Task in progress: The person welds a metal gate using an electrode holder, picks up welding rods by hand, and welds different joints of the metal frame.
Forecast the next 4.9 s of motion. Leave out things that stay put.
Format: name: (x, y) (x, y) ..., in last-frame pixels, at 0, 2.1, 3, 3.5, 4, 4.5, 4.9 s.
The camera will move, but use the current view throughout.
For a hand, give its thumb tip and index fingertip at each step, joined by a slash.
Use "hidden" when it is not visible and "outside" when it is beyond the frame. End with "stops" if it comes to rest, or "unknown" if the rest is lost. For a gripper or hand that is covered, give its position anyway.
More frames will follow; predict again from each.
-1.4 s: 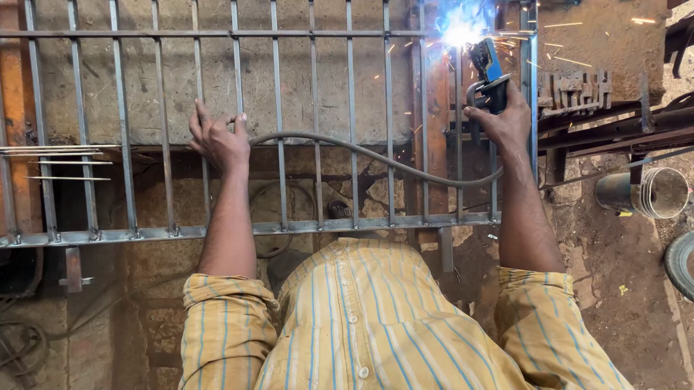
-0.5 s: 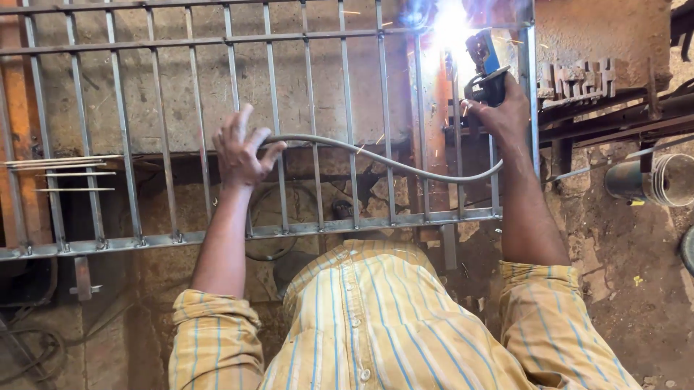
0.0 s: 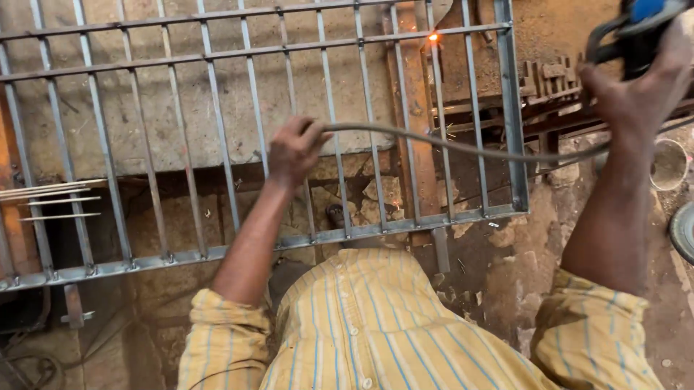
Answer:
black and blue electrode holder: (642, 30) (496, 184) (252, 215) (299, 225) (296, 230) (292, 228) (288, 228)
grey welding cable: (455, 146) (344, 266) (259, 339) (287, 312) (264, 277) (253, 265) (264, 278)
left hand: (330, 134)/(320, 130) (213, 344)/(213, 354) outside outside (234, 337)/(234, 338) (239, 305)/(235, 303) (259, 314)/(240, 316)
right hand: (580, 71)/(638, 27) (474, 153)/(466, 139) (253, 229)/(250, 192) (315, 246)/(301, 206) (311, 261)/(296, 213) (307, 263)/(293, 209) (301, 265)/(290, 212)

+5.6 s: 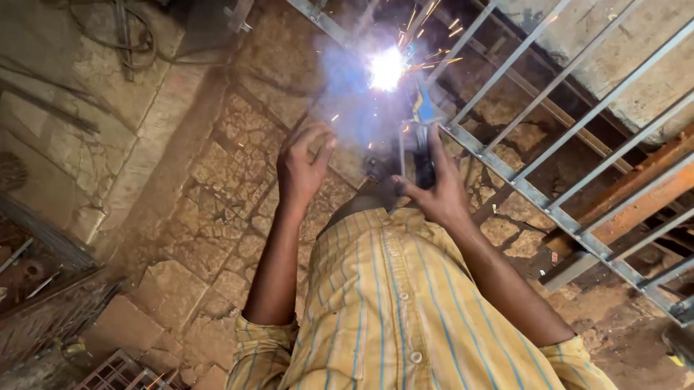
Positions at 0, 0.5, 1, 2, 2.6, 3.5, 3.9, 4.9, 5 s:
black and blue electrode holder: (422, 139) (419, 139) (417, 154) (455, 168) (450, 161) (454, 150) (452, 150) (472, 205) (469, 209)
grey welding cable: hidden hidden hidden (320, 136) hidden hidden hidden (399, 122) (398, 119)
left hand: (332, 141)/(326, 131) (345, 130)/(340, 111) (419, 138)/(430, 94) (327, 67)/(328, 54) (329, 72)/(330, 60) (329, 73)/(326, 60) (366, 77)/(363, 61) (334, 54)/(335, 37) (340, 47)/(339, 29)
right hand: (393, 183)/(437, 119) (392, 180)/(438, 121) (389, 180)/(434, 120) (435, 198)/(469, 143) (433, 196)/(466, 142) (432, 192)/(475, 136) (428, 190)/(476, 136) (440, 235)/(492, 198) (442, 238)/(492, 203)

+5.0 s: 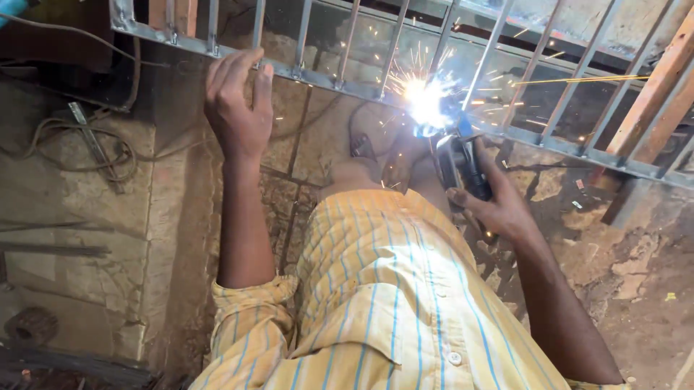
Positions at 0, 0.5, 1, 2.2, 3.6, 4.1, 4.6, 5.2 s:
black and blue electrode holder: (462, 157) (457, 160) (492, 146) (588, 178) (573, 260) (559, 274) (538, 275) (488, 261)
grey welding cable: (356, 113) (356, 113) (424, 146) (418, 162) (418, 200) (430, 202) (439, 212) (438, 226)
thin welding rod: hidden hidden hidden outside (429, 105) (458, 162) (472, 169) (515, 208)
thin welding rod: hidden hidden hidden outside (425, 93) (454, 155) (472, 165) (517, 195)
left hand: (266, 68)/(257, 54) (266, 59)/(258, 44) (256, 35)/(243, 15) outside (441, 122)/(433, 91) (476, 174)/(462, 157) (495, 182)/(478, 172) (532, 226)/(522, 205)
right hand: (452, 196)/(481, 141) (445, 199)/(467, 149) (471, 189)/(502, 135) (607, 214)/(578, 180) (579, 305)/(558, 251) (562, 309)/(534, 266) (537, 307)/(524, 264) (469, 294)/(473, 253)

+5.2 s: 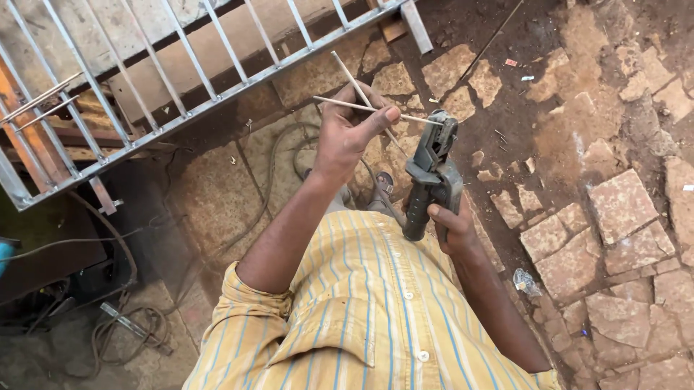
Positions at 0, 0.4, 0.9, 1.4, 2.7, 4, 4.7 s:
black and blue electrode holder: (430, 173) (433, 162) (463, 136) (433, 107) (253, 86) (269, 70) (254, 80)
grey welding cable: (371, 175) (377, 182) (371, 185) (364, 170) (238, 121) (267, 100) (240, 120)
thin welding rod: (375, 110) (368, 100) (419, 35) (326, 73) (205, 111) (212, 96) (202, 101)
thin welding rod: (367, 101) (355, 75) (232, 113) (147, 149) (174, 189) (175, 181) (171, 179)
left hand: (394, 113)/(382, 106) (397, 107)/(381, 100) (256, 108)/(253, 102) (157, 158)/(162, 136) (178, 182)/(175, 181) (179, 173)/(181, 174) (174, 170)/(173, 171)
right hand: (431, 210)/(421, 178) (424, 196)/(429, 181) (497, 186)/(463, 152) (465, 146)/(440, 81) (315, 115)/(260, 74) (289, 65)/(270, 58) (292, 100)/(256, 64)

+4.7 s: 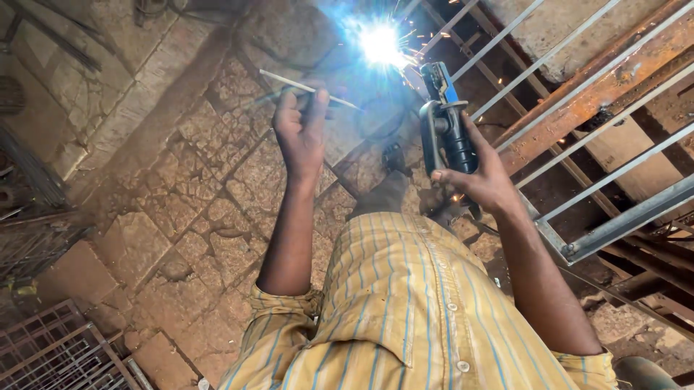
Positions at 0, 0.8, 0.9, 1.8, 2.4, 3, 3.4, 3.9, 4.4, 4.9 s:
black and blue electrode holder: (448, 121) (434, 110) (433, 110) (453, 118) (453, 130) (461, 134) (459, 133) (439, 124) stops
grey welding cable: (399, 114) hidden hidden (398, 105) (409, 109) (429, 138) (416, 128) (400, 114) hidden hidden
thin welding rod: (411, 63) hidden hidden (411, 38) (415, 69) (420, 70) hidden hidden hidden hidden
right hand: (434, 178)/(467, 114) (413, 180)/(455, 105) (410, 180)/(451, 104) (428, 192)/(470, 117) (435, 190)/(471, 122) (465, 172)/(474, 121) (450, 181)/(475, 119) (422, 194)/(457, 118) (415, 191)/(458, 115) (411, 185)/(452, 114)

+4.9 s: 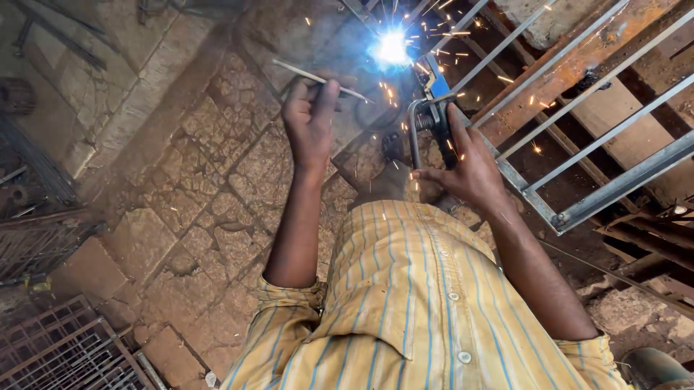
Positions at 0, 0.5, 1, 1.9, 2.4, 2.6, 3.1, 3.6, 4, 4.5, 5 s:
black and blue electrode holder: (439, 113) (441, 122) (474, 144) (472, 153) (473, 141) (471, 141) (460, 136) (449, 133) (447, 124) (445, 109) (448, 112)
thin welding rod: (322, 81) hidden hidden hidden (368, 109) (369, 109) (368, 105) (372, 107) (367, 110) (369, 123) (368, 117)
left hand: (333, 82)/(334, 77) (343, 248)/(351, 241) outside (385, 88)/(392, 82) (372, 116)/(371, 108) (372, 114)/(372, 110) (371, 110)/(367, 100) (372, 112)/(368, 101) (371, 115)/(363, 102) (371, 122)/(368, 115) (371, 122)/(363, 104)
right hand: (415, 179)/(455, 105) (412, 177)/(454, 101) (455, 209)/(492, 137) (465, 196)/(484, 135) (464, 205)/(489, 132) (460, 207)/(488, 130) (444, 200)/(480, 132) (429, 199)/(467, 123) (427, 186)/(470, 112) (419, 178)/(463, 103) (426, 176)/(465, 102)

